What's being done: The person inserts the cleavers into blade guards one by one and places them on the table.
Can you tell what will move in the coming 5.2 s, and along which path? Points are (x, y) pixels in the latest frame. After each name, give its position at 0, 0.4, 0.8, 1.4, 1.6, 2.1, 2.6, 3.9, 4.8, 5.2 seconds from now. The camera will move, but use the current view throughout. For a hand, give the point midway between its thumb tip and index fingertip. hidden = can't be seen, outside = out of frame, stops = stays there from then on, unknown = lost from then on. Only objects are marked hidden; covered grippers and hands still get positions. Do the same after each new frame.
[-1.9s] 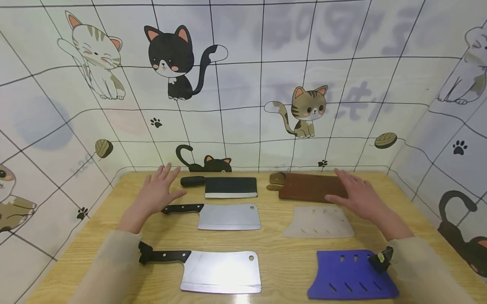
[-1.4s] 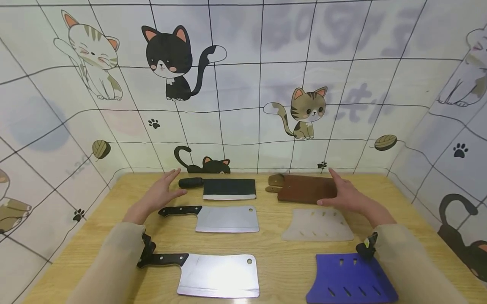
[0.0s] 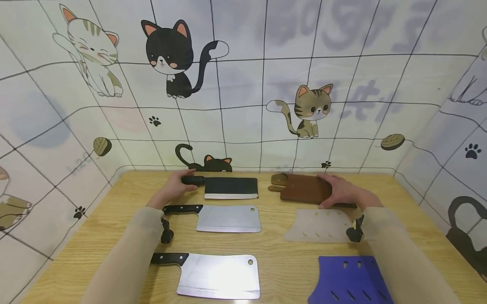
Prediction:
black-bladed cleaver: (219, 186) (219, 186) (219, 186) (218, 187) (218, 188) (225, 181) (228, 183) (241, 181) (249, 179) (250, 179)
brown leather blade guard: (310, 189) (310, 190) (310, 190) (309, 188) (307, 187) (306, 187) (301, 188) (288, 187) (279, 183) (277, 185)
left hand: (199, 179) (199, 182) (199, 184) (199, 183) (199, 183) (206, 178) (208, 179) (222, 177) (235, 175) (239, 176)
right hand: (322, 191) (320, 192) (320, 192) (319, 190) (318, 189) (314, 189) (310, 189) (297, 186) (288, 183) (287, 184)

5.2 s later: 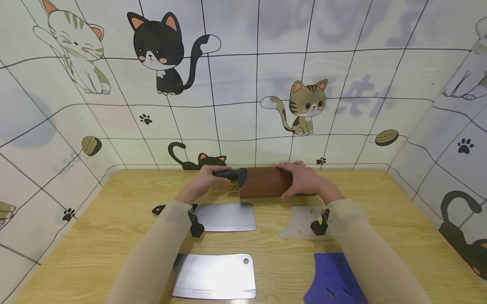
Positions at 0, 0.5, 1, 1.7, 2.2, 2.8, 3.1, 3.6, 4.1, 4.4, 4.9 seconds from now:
translucent white blade guard: (307, 223) (307, 223) (307, 223) (307, 223) (307, 223) (307, 223) (307, 223) (307, 223) (307, 223) (319, 231) (317, 232)
left hand: (233, 174) (236, 174) (234, 177) (209, 175) (175, 194) (161, 207) (163, 211) (167, 212) (173, 211) stops
right hand: (283, 181) (278, 182) (274, 185) (286, 188) (304, 208) (327, 225) stops

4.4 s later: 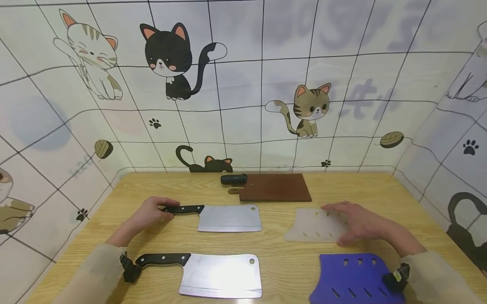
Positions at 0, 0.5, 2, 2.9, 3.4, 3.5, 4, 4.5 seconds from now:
steel cleaver with black handle: (218, 217) (217, 217) (219, 217) (231, 203) stops
translucent white blade guard: (321, 225) (319, 226) (315, 220) (307, 221) stops
left hand: (180, 211) (180, 210) (183, 211) (193, 203) stops
right hand: (331, 227) (329, 227) (328, 220) (320, 222) stops

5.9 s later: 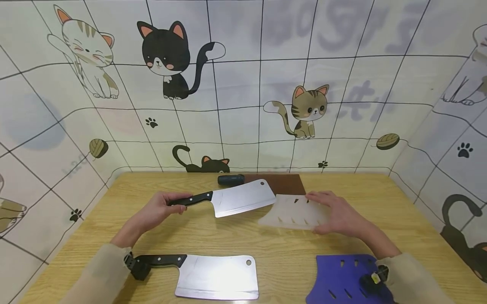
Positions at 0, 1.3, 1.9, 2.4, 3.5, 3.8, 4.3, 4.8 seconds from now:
steel cleaver with black handle: (230, 199) (234, 214) (236, 218) (240, 221) (257, 217) (258, 218) (259, 217) (268, 217)
translucent white blade guard: (299, 213) (306, 218) (305, 220) (302, 226) (294, 220) (294, 221) (296, 221) (291, 220)
left hand: (191, 203) (193, 211) (197, 210) (201, 211) (217, 212) (218, 211) (219, 211) (226, 212)
right hand: (312, 214) (320, 218) (321, 219) (317, 223) (309, 218) stops

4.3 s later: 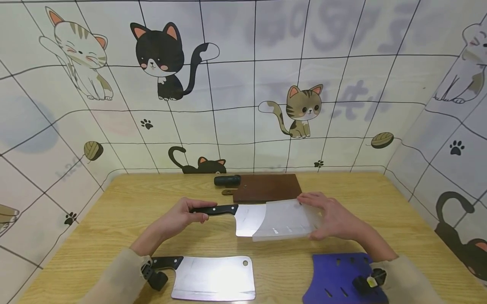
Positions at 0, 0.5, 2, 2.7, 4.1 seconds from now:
steel cleaver with black handle: (255, 217) (264, 217) (262, 226) (268, 229) (268, 229)
translucent white blade guard: (291, 220) (287, 219) (279, 228) stops
left hand: (215, 211) (222, 213) (216, 215) (193, 228) (157, 266)
right hand: (305, 218) (302, 218) (294, 225) (305, 227) (350, 278)

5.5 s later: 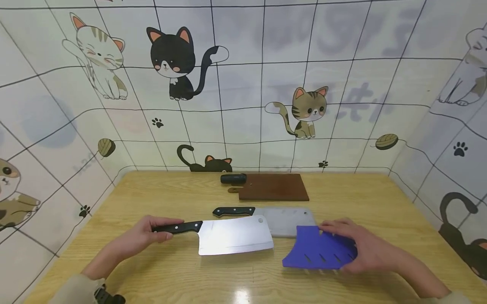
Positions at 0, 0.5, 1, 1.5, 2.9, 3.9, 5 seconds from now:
large steel cleaver with black handle: (220, 234) (226, 220) (225, 217) (226, 219) (230, 213) (233, 230) (232, 239)
blue plastic blade guard: (323, 248) (313, 235) (308, 237) (305, 239) (304, 228) (310, 235) (308, 246)
left hand: (181, 230) (187, 219) (186, 218) (187, 220) (192, 219) (193, 225) (194, 224)
right hand: (331, 250) (322, 237) (317, 239) (313, 240) (314, 231) (317, 236) (318, 246)

